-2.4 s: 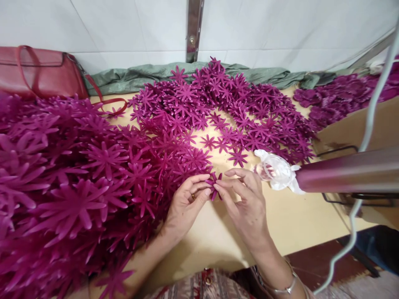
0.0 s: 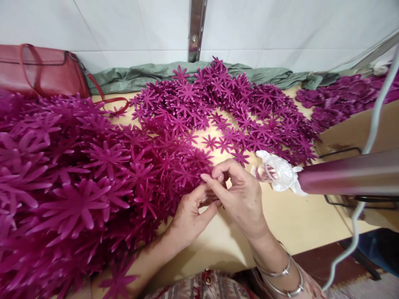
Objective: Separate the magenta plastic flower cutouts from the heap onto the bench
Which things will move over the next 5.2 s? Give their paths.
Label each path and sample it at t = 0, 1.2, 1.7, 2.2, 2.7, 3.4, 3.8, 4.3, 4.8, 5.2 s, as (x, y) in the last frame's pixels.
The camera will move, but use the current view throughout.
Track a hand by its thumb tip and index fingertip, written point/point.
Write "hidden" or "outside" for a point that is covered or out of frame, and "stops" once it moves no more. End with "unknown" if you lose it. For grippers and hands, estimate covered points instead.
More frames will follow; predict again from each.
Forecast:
magenta flower cutout: hidden hidden hidden (238, 175) (240, 170) (243, 161) hidden hidden hidden hidden
left hand: (220, 201)/(223, 187) (213, 190)/(206, 175) (212, 188)/(207, 175) (208, 184)/(203, 173) (213, 189)/(210, 180) (207, 185)/(207, 184) (205, 185)/(210, 182) (212, 189)/(211, 181) (214, 190)/(211, 183) (206, 185)/(206, 185)
right hand: (203, 176)/(206, 176) (215, 183)/(214, 181) (220, 181)/(219, 187) (242, 170)/(241, 174) (219, 181)/(218, 187) (244, 164)/(241, 161) (215, 181)/(210, 173) (224, 177)/(229, 181) (216, 178)/(229, 187) (235, 168)/(240, 178)

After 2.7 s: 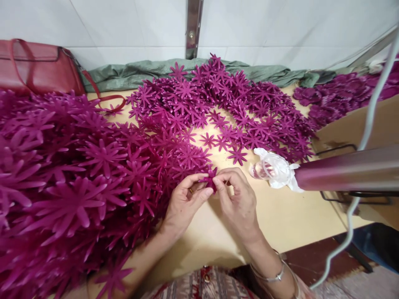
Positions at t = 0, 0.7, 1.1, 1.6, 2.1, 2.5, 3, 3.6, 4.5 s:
stack of magenta flower cutouts: (211, 180) (213, 180) (209, 181) (215, 184) (214, 183) (209, 180) (203, 174) (212, 191) (218, 196)
magenta flower cutout: (238, 168) (241, 159) hidden hidden hidden hidden hidden hidden hidden
magenta flower cutout: hidden hidden hidden hidden hidden (234, 179) (234, 168) (217, 157) (223, 162)
left hand: (210, 187)/(207, 178) (204, 182)/(205, 182) (203, 183)/(208, 180) (209, 186)/(209, 179) (211, 188)/(208, 181) (204, 183)/(204, 183) (197, 176)/(195, 170) (205, 184)/(201, 184) (216, 191)/(206, 184)
right hand: (217, 178)/(215, 185) (241, 161)/(238, 158) (212, 179)/(208, 171) (222, 174)/(226, 179) (214, 176)/(227, 184) (233, 165)/(237, 175) (230, 164)/(232, 167) (213, 160)/(212, 173) (224, 171)/(222, 156)

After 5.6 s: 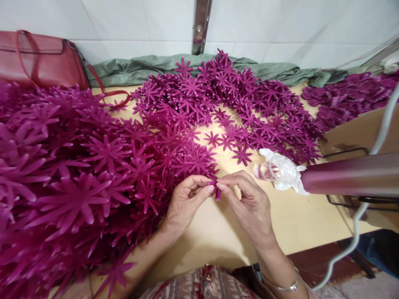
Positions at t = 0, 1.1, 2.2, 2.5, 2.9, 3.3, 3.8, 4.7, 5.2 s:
stack of magenta flower cutouts: (216, 186) (207, 172) (221, 188) (225, 193) (218, 187) (215, 184) (218, 192) (216, 184) (210, 174)
magenta flower cutout: hidden (235, 172) (242, 160) hidden hidden hidden hidden hidden hidden
left hand: (214, 187)/(210, 184) (199, 174)/(195, 163) (214, 187)/(213, 190) (219, 191)/(219, 193) (214, 185)/(213, 185) (214, 186)/(214, 180) (220, 191)/(215, 178) (209, 182)/(204, 174) (203, 179)/(205, 172)
right hand: (220, 184)/(217, 184) (237, 168)/(237, 163) (237, 159)/(234, 151) (218, 166)/(217, 148) (226, 183)/(226, 181) (233, 174)/(237, 175) (215, 170)/(211, 150) (246, 164)/(242, 163) (242, 166)/(240, 165)

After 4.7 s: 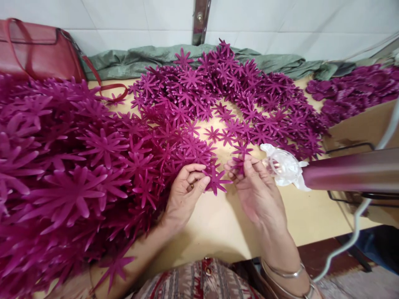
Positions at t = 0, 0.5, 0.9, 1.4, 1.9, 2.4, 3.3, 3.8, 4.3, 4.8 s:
stack of magenta flower cutouts: (215, 179) (210, 169) (217, 175) (212, 175) (220, 183) (211, 175) (217, 178) (219, 183) (216, 178) (215, 176)
magenta flower cutout: (241, 165) (244, 166) (231, 179) (230, 177) (236, 152) hidden hidden hidden hidden hidden
left hand: (208, 177)/(204, 169) (202, 174)/(205, 167) (212, 181)/(211, 172) (206, 176)/(208, 177) (214, 181)/(216, 186) (208, 176)/(209, 176) (214, 182)/(212, 170) (215, 184)/(215, 179) (207, 177)/(211, 176) (206, 176)/(211, 173)
right hand: (246, 159)/(243, 158) (242, 161)/(240, 160) (218, 171)/(226, 181) (226, 166)/(226, 177) (235, 156)/(228, 147) (216, 179)/(219, 176) (217, 179)/(222, 182) (215, 179)/(229, 189) (247, 160)/(250, 171) (213, 174)/(215, 164)

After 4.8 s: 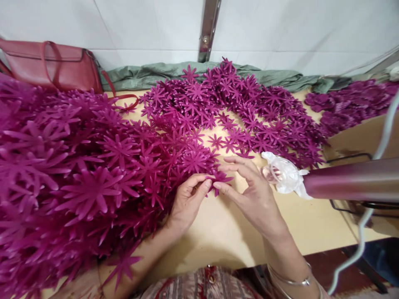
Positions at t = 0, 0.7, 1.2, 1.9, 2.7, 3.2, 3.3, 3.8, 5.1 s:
stack of magenta flower cutouts: (218, 181) (220, 184) (222, 189) (219, 186) (222, 185) (216, 180) (215, 178) (219, 183) (213, 180)
left hand: (210, 181)/(214, 179) (216, 187)/(218, 179) (220, 188)/(212, 177) (220, 187)/(211, 177) (217, 188)/(207, 176) (215, 185)/(206, 175) (215, 185)/(206, 175) (221, 191)/(218, 182) (207, 180)/(205, 186)
right hand: (217, 178)/(219, 169) (240, 165)/(242, 167) (219, 182)/(220, 172) (223, 183)/(221, 186) (262, 168)/(265, 176) (230, 199)/(228, 186) (224, 201)/(221, 187) (225, 188)/(223, 182) (257, 168)/(242, 165)

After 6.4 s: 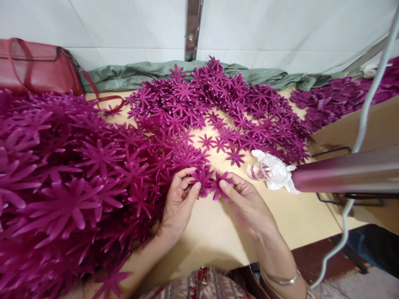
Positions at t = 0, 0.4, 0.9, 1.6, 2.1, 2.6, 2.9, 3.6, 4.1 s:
magenta flower cutout: (221, 184) (227, 180) (212, 183) (222, 175) (226, 170) (230, 165) (225, 167) (223, 164) hidden
left hand: (201, 182)/(194, 170) (200, 184)/(197, 173) (202, 184)/(193, 174) (200, 184)/(196, 172) (203, 185)/(201, 181) (205, 185)/(199, 181) (205, 186)/(200, 181) (205, 187)/(201, 181) (203, 184)/(198, 180)
right hand: (218, 181)/(216, 180) (224, 176)/(228, 187) (209, 187)/(215, 190) (228, 174)/(228, 177) (214, 178)/(214, 182) (251, 158)/(235, 158) (226, 166)/(230, 159) (221, 162)/(225, 161) (206, 182)/(205, 181)

